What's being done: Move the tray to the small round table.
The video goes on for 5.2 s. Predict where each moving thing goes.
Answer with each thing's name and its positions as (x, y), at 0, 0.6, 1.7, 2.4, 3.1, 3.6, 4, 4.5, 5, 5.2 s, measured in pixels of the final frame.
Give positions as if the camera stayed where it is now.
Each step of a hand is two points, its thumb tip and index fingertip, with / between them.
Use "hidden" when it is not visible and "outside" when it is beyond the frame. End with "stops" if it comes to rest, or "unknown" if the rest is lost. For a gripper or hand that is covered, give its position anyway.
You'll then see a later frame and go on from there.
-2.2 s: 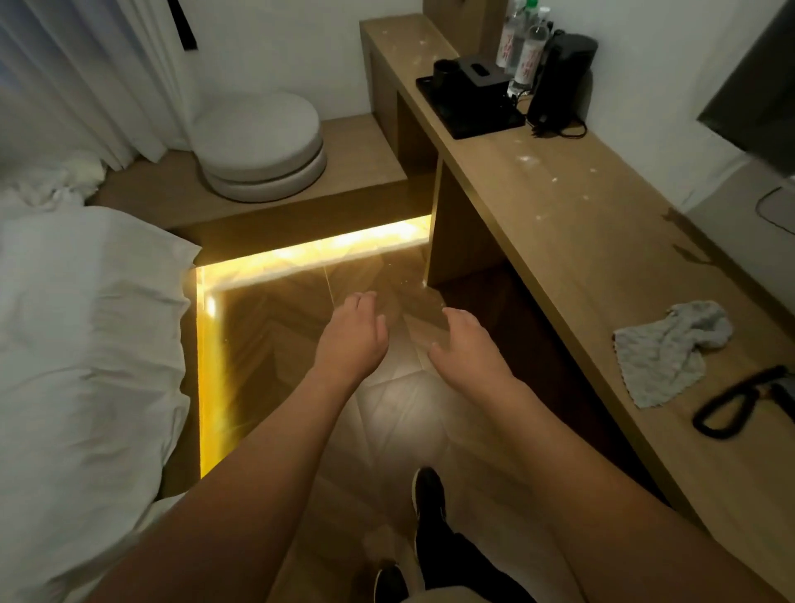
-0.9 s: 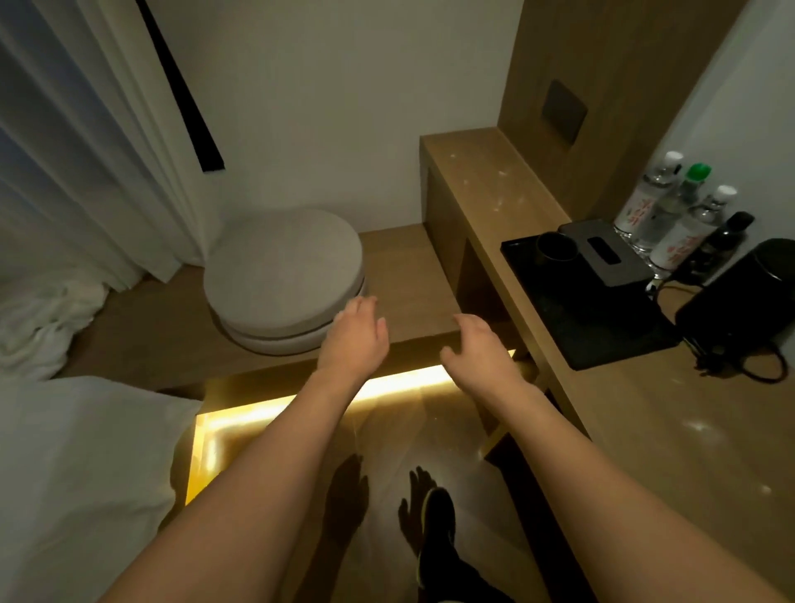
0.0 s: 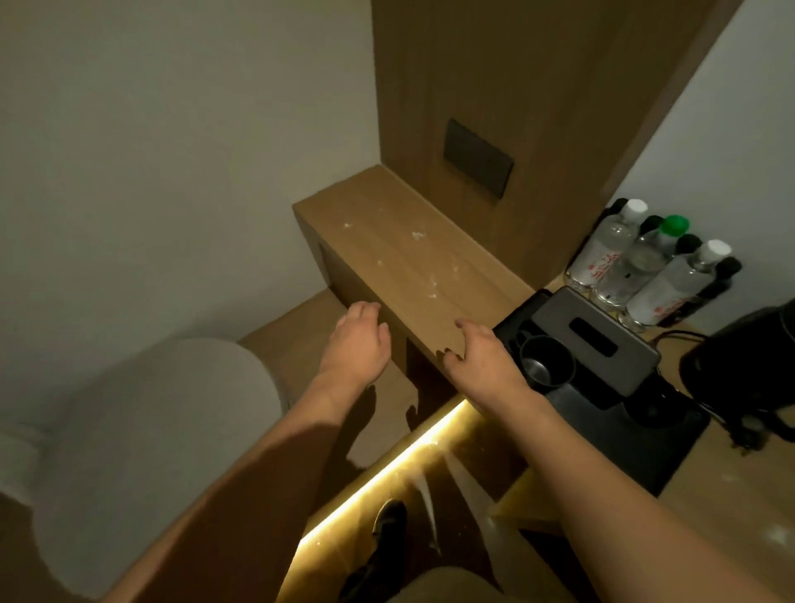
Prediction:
black tray with tissue box, cup and ashtray: (591, 393) (591, 393) (576, 389) (570, 392) (626, 406) (747, 589) outside outside hidden hidden
left hand: (382, 320)/(376, 301) (573, 316)/(572, 297) (553, 294)/(531, 318) (570, 298)/(529, 320) (636, 295)/(596, 309) outside/(727, 434) outside unknown
right hand: (446, 350)/(456, 315) (628, 382)/(656, 363) (679, 418)/(690, 465) (682, 427)/(685, 467) (783, 490)/(768, 534) outside outside unknown

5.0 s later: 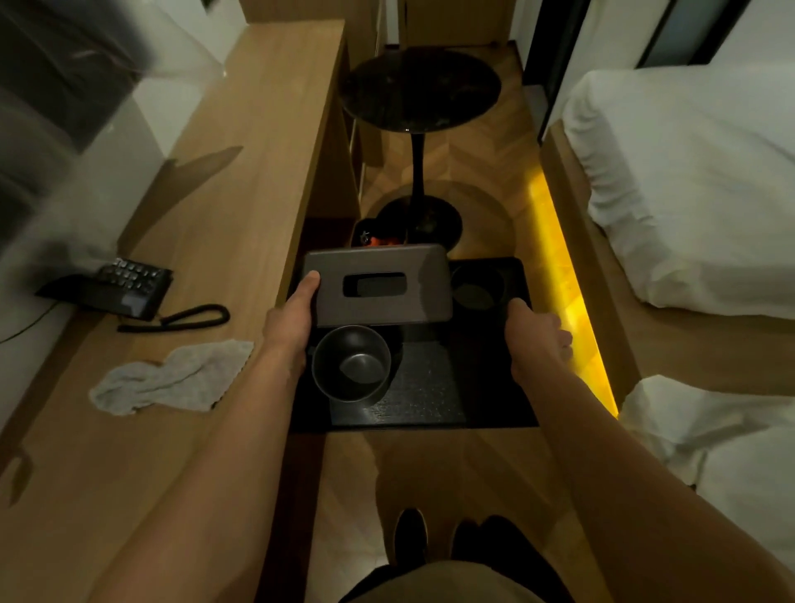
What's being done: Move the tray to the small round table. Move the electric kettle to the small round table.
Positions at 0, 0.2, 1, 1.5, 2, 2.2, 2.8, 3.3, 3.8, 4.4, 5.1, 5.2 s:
black tray with tissue box, cup and ashtray: (414, 344) (437, 254) (416, 64) (405, 18) outside outside (414, 4) (417, 14) (416, 13) outside stops
left hand: (318, 267)/(317, 296) (338, 223)/(338, 257) (345, 101)/(341, 138) (350, 57)/(345, 91) (363, 24)/(359, 56) (365, 23)/(361, 55) (380, 17)/(368, 56) (381, 31)/(369, 62) (378, 37)/(366, 63) (360, 40)/(346, 40) (312, 99)/(292, 102) (309, 114)/(290, 120)
right hand: (519, 306)/(548, 321) (515, 260)/(541, 278) (468, 124)/(489, 146) (458, 81)/(477, 102) (458, 48)/(472, 64) (455, 45)/(468, 62) (453, 46)/(465, 63) (454, 51)/(464, 66) (446, 52)/(465, 58) (398, 26)/(394, 10) (337, 73)/(315, 56) (332, 86)/(307, 70)

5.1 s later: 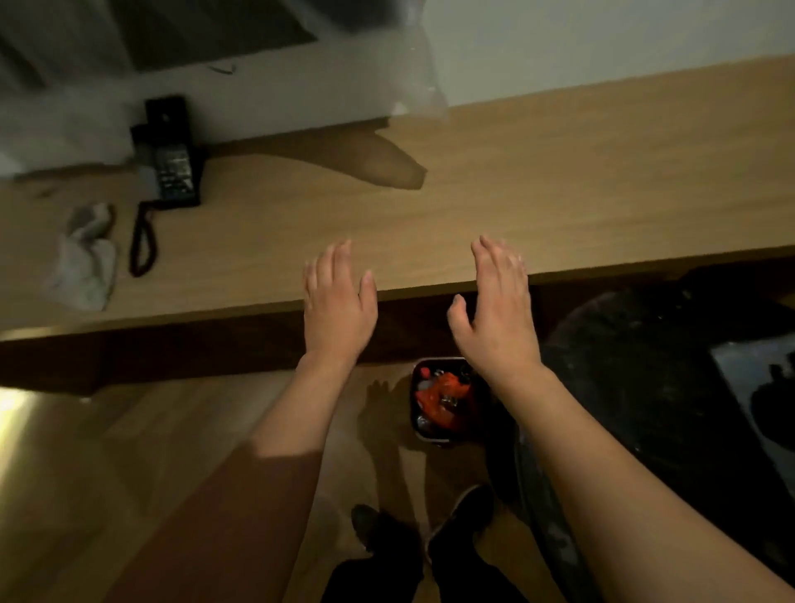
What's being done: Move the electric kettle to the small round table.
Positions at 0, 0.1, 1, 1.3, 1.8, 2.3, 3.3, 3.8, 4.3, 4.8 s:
left hand: (365, 271)/(346, 241) (292, 282)/(271, 256) outside outside outside outside outside outside outside outside
right hand: (459, 295)/(478, 240) (386, 299)/(397, 242) outside outside outside outside outside outside outside outside

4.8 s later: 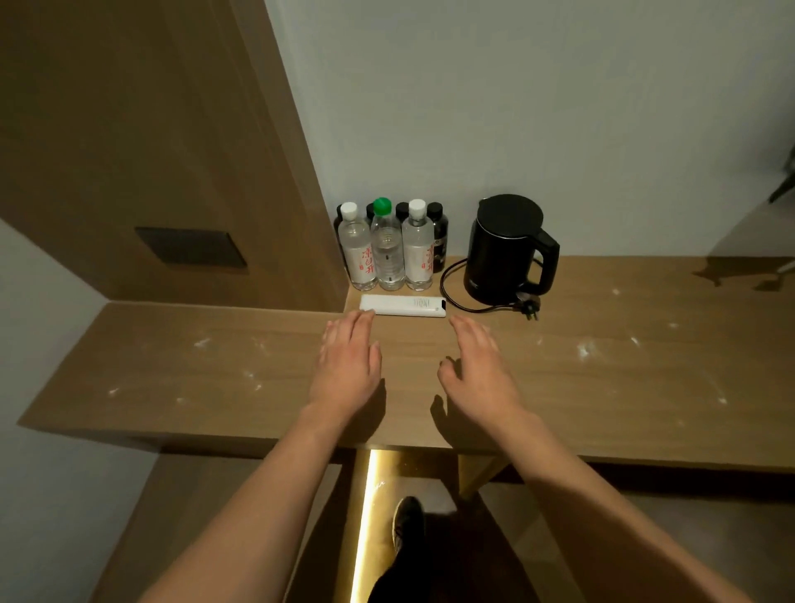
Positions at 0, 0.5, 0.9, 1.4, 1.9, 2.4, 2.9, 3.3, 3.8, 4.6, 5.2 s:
black electric kettle: (504, 250) (504, 250) (504, 250) (504, 245) (514, 233) (585, 243) (598, 234) (595, 233) (600, 223) outside outside
round black kettle base with cord: (493, 297) (493, 297) (493, 297) (493, 297) (493, 297) (493, 297) (491, 283) (491, 286) (494, 273) (619, 289) outside
left hand: (375, 341)/(368, 310) (400, 293)/(399, 269) (417, 272)/(414, 253) (453, 280)/(451, 268) (470, 277)/(465, 262) (498, 273)/(485, 253) (512, 285)/(473, 255) (508, 277)/(480, 260) (513, 259)/(477, 245) (649, 292)/(622, 224) outside
right hand: (441, 359)/(451, 309) (460, 315)/(471, 279) (497, 267)/(513, 237) (523, 250)/(538, 250) (543, 232)/(551, 235) (613, 243)/(620, 247) (618, 235)/(629, 240) (612, 235)/(624, 236) (620, 221)/(632, 225) outside unknown

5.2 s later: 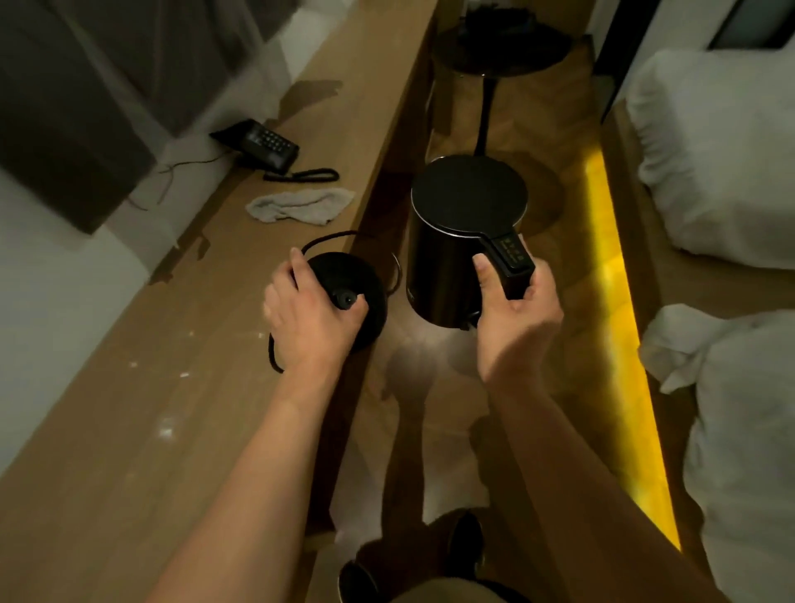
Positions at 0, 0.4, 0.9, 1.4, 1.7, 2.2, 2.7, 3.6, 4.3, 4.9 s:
black electric kettle: (463, 239) (579, 196) (572, 109) (570, 47) outside outside outside outside outside outside
round black kettle base with cord: (340, 300) (474, 235) (486, 135) (502, 70) (520, 25) outside outside outside outside outside
left hand: (359, 292)/(289, 245) (465, 245)/(411, 191) (476, 168)/(431, 126) (492, 115)/(454, 75) (501, 75)/(466, 41) (494, 21)/outside outside outside (467, 25)/(444, 21) (491, 40)/(481, 49)
right hand: (486, 259)/(513, 246) (605, 210)/(621, 208) (589, 118)/(603, 116) (584, 54)/(594, 56) (588, 10)/outside outside outside outside outside outside

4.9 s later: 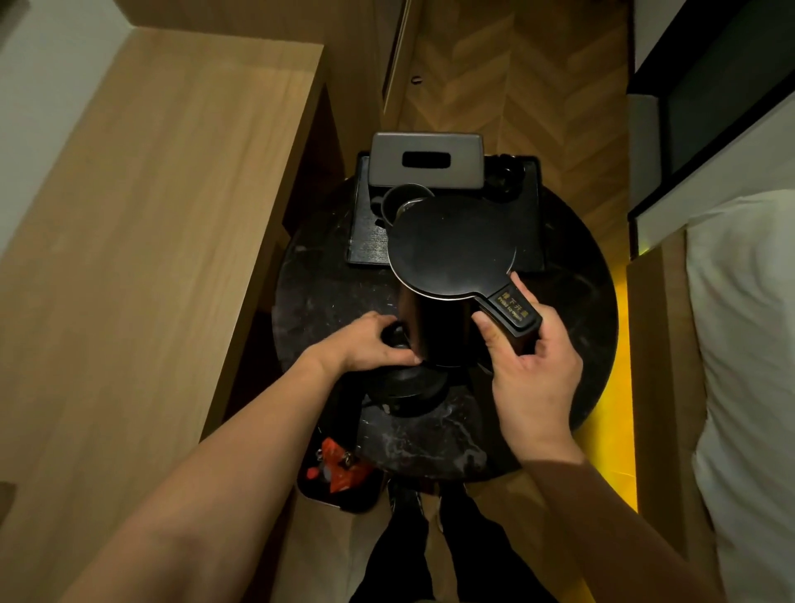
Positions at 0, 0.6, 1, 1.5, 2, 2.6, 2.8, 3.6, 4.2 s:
black electric kettle: (452, 276) (414, 270) (348, 302) (346, 310) (348, 307) (349, 285) (372, 293) (368, 301) (358, 297)
round black kettle base with cord: (402, 357) (362, 336) (362, 336) (362, 336) (362, 336) (362, 336) hidden hidden hidden
left hand: (419, 358)/(402, 322) (329, 287)/(328, 284) (307, 249)/(329, 249) (312, 270)/(307, 258) (314, 273)/(302, 263) (310, 244)/(304, 244) (338, 260)/(325, 253) (314, 300)/(354, 304) (305, 297)/(349, 308)
right hand: (482, 318)/(510, 278) (444, 305)/(466, 267) (374, 333)/(393, 289) (383, 337)/(394, 303) (389, 329)/(398, 299) (388, 307)/(393, 298) (405, 290)/(422, 308) (391, 306)/(424, 337) (367, 299)/(405, 334)

